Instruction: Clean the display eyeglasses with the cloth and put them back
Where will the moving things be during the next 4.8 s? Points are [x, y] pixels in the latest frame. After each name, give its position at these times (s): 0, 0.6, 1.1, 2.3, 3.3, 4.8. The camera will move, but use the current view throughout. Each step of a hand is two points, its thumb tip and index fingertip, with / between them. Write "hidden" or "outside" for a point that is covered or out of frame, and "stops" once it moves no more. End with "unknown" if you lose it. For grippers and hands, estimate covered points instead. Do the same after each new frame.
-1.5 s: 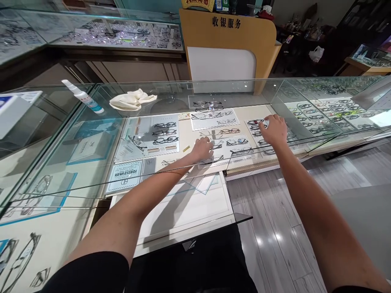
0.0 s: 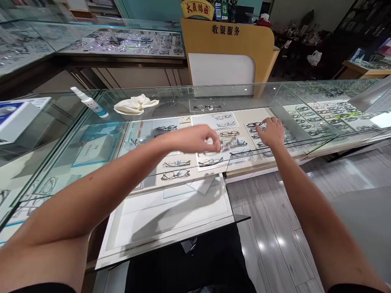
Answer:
thin metal-framed eyeglasses: [225, 146] [210, 152] [209, 133] [206, 127] stops
dark wire-framed eyeglasses: [208, 107] [208, 107] [208, 107] [208, 107] [208, 107] [217, 144]
left hand: [220, 149]/[216, 153] [206, 161]/[206, 163] [206, 138]/[208, 139] [207, 133]/[207, 134] [220, 160]/[213, 167] [220, 150]/[222, 148]

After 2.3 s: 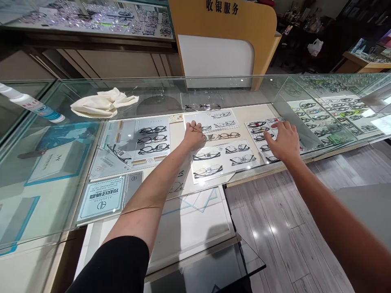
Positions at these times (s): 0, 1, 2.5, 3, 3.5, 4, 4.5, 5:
dark wire-framed eyeglasses: [202, 107] [202, 107] [224, 170] [216, 224] [199, 143] [199, 118] [201, 118] [197, 117]
left hand: [204, 135]/[204, 135] [222, 173]/[213, 181] [227, 177]/[227, 168] [216, 217]/[212, 226] [201, 151]/[199, 146] [206, 122]/[200, 124] [210, 123]/[204, 124] [213, 138]/[205, 132]

